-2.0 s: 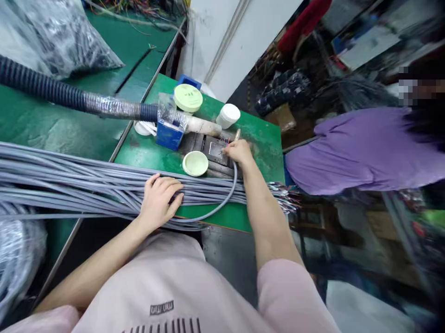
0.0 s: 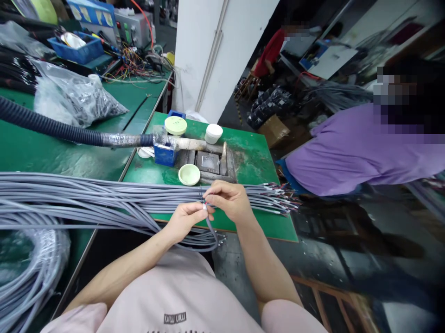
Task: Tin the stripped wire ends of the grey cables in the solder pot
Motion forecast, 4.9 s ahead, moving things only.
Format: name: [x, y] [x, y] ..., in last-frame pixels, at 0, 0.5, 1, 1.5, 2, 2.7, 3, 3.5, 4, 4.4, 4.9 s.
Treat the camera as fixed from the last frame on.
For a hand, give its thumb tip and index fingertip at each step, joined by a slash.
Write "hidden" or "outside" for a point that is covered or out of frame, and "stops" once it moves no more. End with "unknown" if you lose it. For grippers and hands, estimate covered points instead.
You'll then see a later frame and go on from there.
grey cable with stripped wire ends: [213, 233] [209, 240] [209, 241] [200, 242] [204, 241] [197, 242] [199, 242] [245, 241] [243, 230] [233, 195] [225, 194]
left hand: [209, 211]/[211, 213] [202, 214]/[205, 214] [200, 213]/[205, 215] [188, 204]/[192, 208] [197, 210]/[201, 218] [189, 210]/[195, 211] [189, 204]/[195, 206] [194, 193]/[195, 187] [205, 188]/[211, 189] [188, 217]/[194, 216] [187, 218]/[193, 213]
right hand: [205, 198]/[206, 200] [222, 185]/[223, 188] [196, 198]/[195, 205] [200, 220]/[187, 215] [197, 199]/[195, 197] [194, 202]/[190, 206] [206, 211]/[195, 202] [233, 192]/[225, 187] [221, 183]/[215, 180] [206, 159]/[205, 163] [200, 160]/[199, 164]

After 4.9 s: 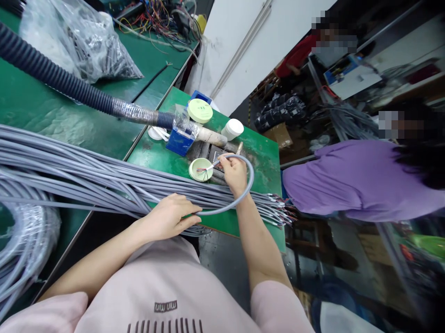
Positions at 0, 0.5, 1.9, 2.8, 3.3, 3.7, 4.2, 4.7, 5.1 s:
grey cable with stripped wire ends: [240, 200] [253, 192] [262, 258] [227, 244] [227, 245] [233, 267] [234, 271] [235, 256] [238, 249]
left hand: [201, 220]/[205, 214] [204, 213]/[208, 202] [223, 199]/[221, 218] [234, 223]/[234, 235] [231, 220]/[233, 233] [235, 222]/[229, 238] [242, 227]/[226, 243] [233, 219]/[229, 228] [232, 216]/[228, 219]
right hand: [220, 156]/[218, 160] [244, 149]/[240, 153] [243, 197]/[237, 192] [231, 255]/[220, 252] [228, 254]/[220, 252] [239, 251]/[228, 244] [230, 212]/[230, 216] [237, 210]/[236, 214] [239, 211]/[237, 214]

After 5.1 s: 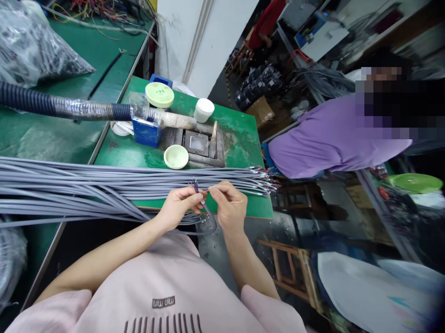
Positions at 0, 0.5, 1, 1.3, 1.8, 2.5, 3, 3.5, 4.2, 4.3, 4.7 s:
grey cable with stripped wire ends: [213, 225] [214, 228] [197, 194] [193, 189] [209, 210] [212, 201] [222, 180] [213, 200] [213, 201] [213, 201] [218, 193]
left hand: [203, 195]/[203, 199] [200, 190]/[198, 191] [194, 183]/[190, 184] [188, 182]/[184, 182] [159, 182]/[162, 173] [150, 182]/[154, 180] [147, 181]/[152, 178] [151, 180]/[157, 178] [152, 180]/[155, 177] [152, 179]/[156, 177] [147, 181]/[151, 179]
right hand: [211, 189]/[209, 192] [210, 191]/[208, 196] [200, 197]/[190, 182] [193, 192]/[183, 178] [189, 156]/[185, 153] [173, 158]/[177, 158] [189, 148]/[199, 144] [200, 143]/[203, 141] [202, 146]/[203, 145] [202, 146]/[203, 144] [202, 142]/[208, 150]

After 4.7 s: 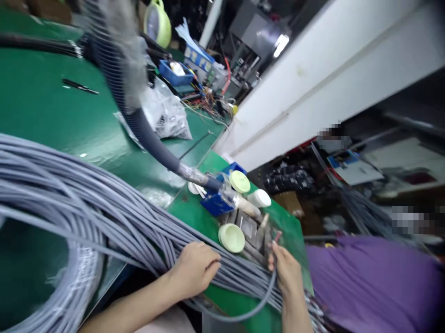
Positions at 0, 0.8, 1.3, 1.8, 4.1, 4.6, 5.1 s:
grey cable with stripped wire ends: [261, 304] outside [287, 313] [287, 313] hidden hidden hidden
left hand: [219, 263]/[221, 262] [215, 262]/[217, 261] [249, 309]/[247, 301] [253, 315]/[248, 307] outside outside [287, 318]/[277, 326]
right hand: [270, 241]/[266, 246] [308, 330]/[308, 325] outside outside unknown

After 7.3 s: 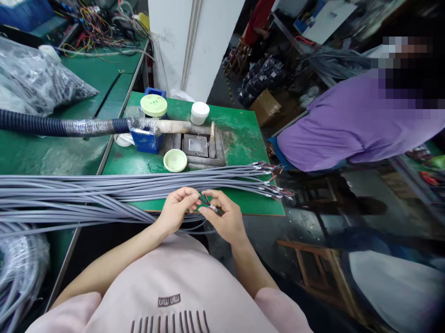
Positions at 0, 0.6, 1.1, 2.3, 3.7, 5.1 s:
grey cable with stripped wire ends: [211, 211] [208, 223] [213, 211] [225, 203] [222, 201] [186, 189]
left hand: [199, 195]/[198, 198] [189, 189]/[191, 190] [163, 191]/[166, 190] unknown
right hand: [200, 208]/[201, 196] [198, 182]/[200, 192] [175, 157]/[178, 162] [202, 144]/[204, 148] [202, 150]/[209, 159] [188, 190]/[186, 197]

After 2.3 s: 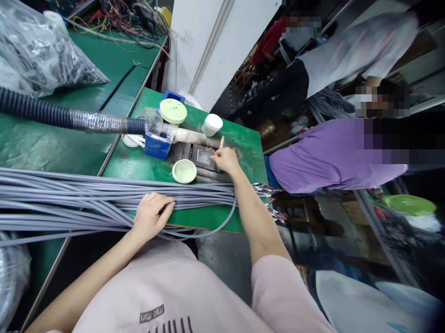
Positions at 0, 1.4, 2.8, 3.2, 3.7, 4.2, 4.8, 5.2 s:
grey cable with stripped wire ends: [227, 220] [233, 225] [203, 211] [200, 210] [219, 249] [245, 270] [238, 225] [230, 226]
right hand: [212, 157]/[213, 161] [218, 167]/[223, 177] [206, 212]/[201, 219] [198, 203]/[204, 204] [209, 207]/[200, 203] [211, 210]/[204, 200] [201, 158]/[195, 160] [189, 160]/[186, 163]

